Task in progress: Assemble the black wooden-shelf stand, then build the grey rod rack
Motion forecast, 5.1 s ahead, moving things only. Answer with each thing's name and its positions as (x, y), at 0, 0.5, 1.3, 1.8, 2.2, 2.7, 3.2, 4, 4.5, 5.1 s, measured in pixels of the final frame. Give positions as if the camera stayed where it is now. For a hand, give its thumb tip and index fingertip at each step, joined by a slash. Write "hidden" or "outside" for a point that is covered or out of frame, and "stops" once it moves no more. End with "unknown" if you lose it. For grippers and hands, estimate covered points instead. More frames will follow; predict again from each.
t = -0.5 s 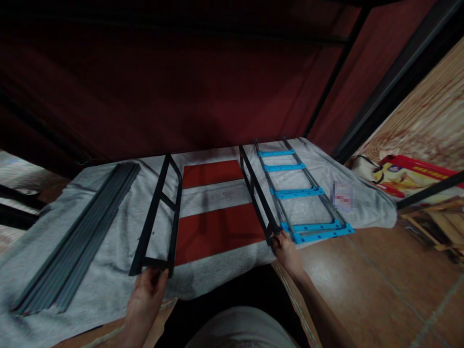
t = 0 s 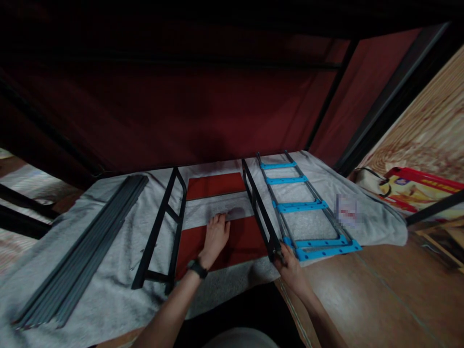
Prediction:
large red-brown wooden shelf: (222, 245) (219, 243) (214, 259) (214, 263) (213, 263) stops
left hand: (227, 225)/(227, 218) (237, 222)/(232, 221) (245, 247)/(244, 242) (263, 253)/(272, 229) (269, 246)/(282, 232) (265, 240)/(279, 227) (265, 238)/(278, 226) (264, 241)/(279, 227) stops

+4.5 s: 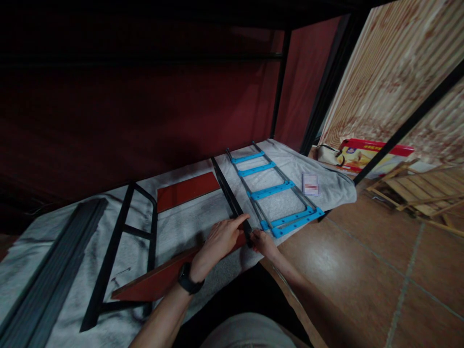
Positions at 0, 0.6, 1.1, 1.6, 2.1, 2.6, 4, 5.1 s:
right hand: (250, 235)/(250, 243) (251, 236)/(250, 241) (250, 236)/(250, 241) (251, 236)/(249, 241) (251, 237)/(249, 241) (252, 237)/(250, 243) (253, 239)/(250, 242) (247, 236)/(242, 227)

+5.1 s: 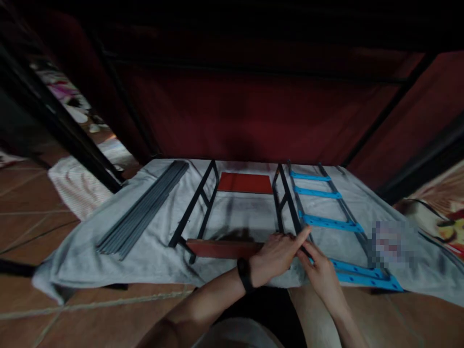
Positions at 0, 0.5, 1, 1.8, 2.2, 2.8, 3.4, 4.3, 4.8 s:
black metal side frame: (283, 201) (279, 204) (279, 204) (292, 203) (297, 205) (297, 207) (301, 212) stops
large red-brown wooden shelf: (241, 250) (248, 254) (246, 255) (237, 249) (242, 249) (243, 248) (250, 249) (253, 246) (247, 246)
small metal screw: hidden hidden (158, 230) (298, 238) (312, 244) (305, 240) stops
left hand: (291, 250)/(308, 231) (146, 226)/(154, 223) (156, 232)/(155, 234) (292, 241)/(295, 242) (298, 250)/(306, 238) (303, 254)/(301, 236) (299, 251)/(291, 234) (293, 246)/(292, 237) (291, 242)/(291, 239)
right hand: (298, 252)/(293, 240) (301, 259)/(296, 248) (299, 258)/(296, 246) (303, 245)/(295, 236) (321, 242)/(311, 239) (310, 248)/(303, 240) (313, 245)/(304, 245) (311, 242)/(304, 237) (309, 242)/(305, 242)

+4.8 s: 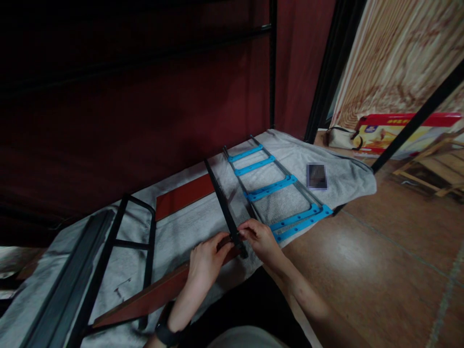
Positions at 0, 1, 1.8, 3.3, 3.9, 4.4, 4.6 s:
black metal side frame: (225, 203) (218, 202) (213, 203) (216, 203) (218, 205) stops
large red-brown wooden shelf: (172, 286) (169, 289) (166, 291) (164, 295) (166, 291) (185, 273) (186, 273)
left hand: (226, 242)/(230, 237) (227, 245)/(233, 224) (225, 245)/(229, 221) (228, 243)/(233, 239) (228, 241)/(235, 237) stops

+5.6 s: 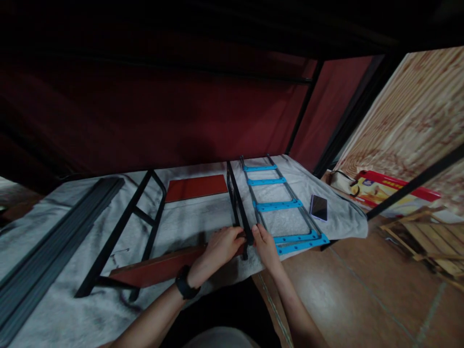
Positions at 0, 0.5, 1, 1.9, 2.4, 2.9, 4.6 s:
black metal side frame: (142, 217) (142, 217) (142, 217) (142, 217) (142, 217) (142, 217) (147, 225)
large red-brown wooden shelf: (180, 264) (180, 264) (179, 263) (178, 264) (179, 264) (179, 263) (206, 260)
left hand: (243, 240)/(245, 238) (243, 240)/(243, 241) (243, 240)/(242, 243) (242, 241)/(243, 241) (243, 241)/(243, 242) (242, 243)/(244, 241) (96, 266)/(128, 256)
right hand: (253, 227)/(253, 236) (253, 228)/(252, 236) (251, 229)/(252, 237) (252, 231)/(252, 237) (250, 228)/(253, 237) (251, 230)/(253, 237) (240, 227)/(247, 214)

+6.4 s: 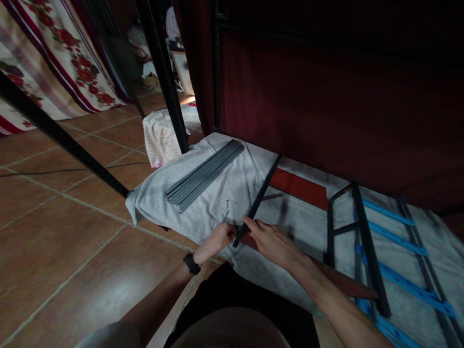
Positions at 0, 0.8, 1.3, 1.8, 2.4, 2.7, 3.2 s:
large red-brown wooden shelf: (304, 264) (309, 271) stops

